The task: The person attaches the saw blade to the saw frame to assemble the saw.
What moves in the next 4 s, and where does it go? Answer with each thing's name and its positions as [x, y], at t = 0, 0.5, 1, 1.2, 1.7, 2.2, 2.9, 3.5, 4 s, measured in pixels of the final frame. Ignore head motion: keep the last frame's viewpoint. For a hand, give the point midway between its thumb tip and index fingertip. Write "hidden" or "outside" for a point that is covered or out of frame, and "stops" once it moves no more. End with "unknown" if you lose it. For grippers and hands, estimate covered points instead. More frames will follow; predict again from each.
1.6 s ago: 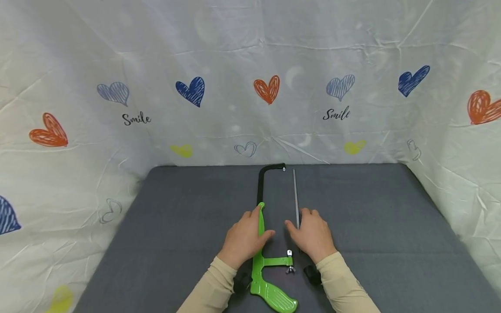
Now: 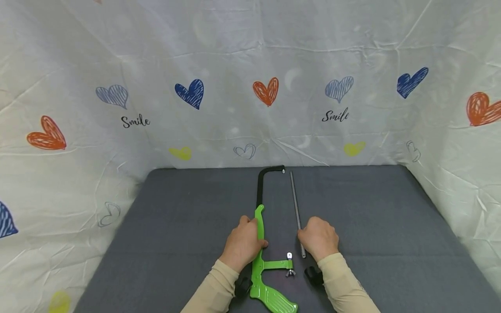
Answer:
thin metal saw blade: [297, 213] [298, 214] [297, 213] [297, 214] [296, 213] [295, 212] [289, 210] stops
right hand: [289, 232] [290, 233] [288, 233] [289, 233] [287, 233] [282, 227] [277, 226] [274, 228] [273, 229]

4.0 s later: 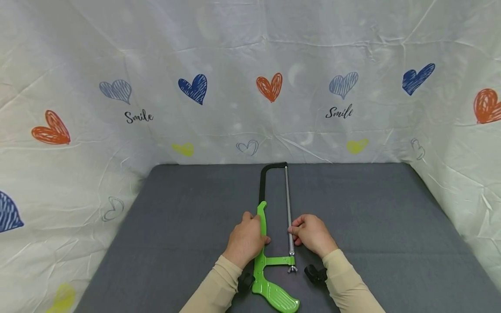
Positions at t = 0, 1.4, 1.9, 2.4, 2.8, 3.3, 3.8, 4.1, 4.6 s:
left hand: [251, 227] [249, 249] stops
right hand: [275, 226] [280, 255] [281, 257] [280, 264] stops

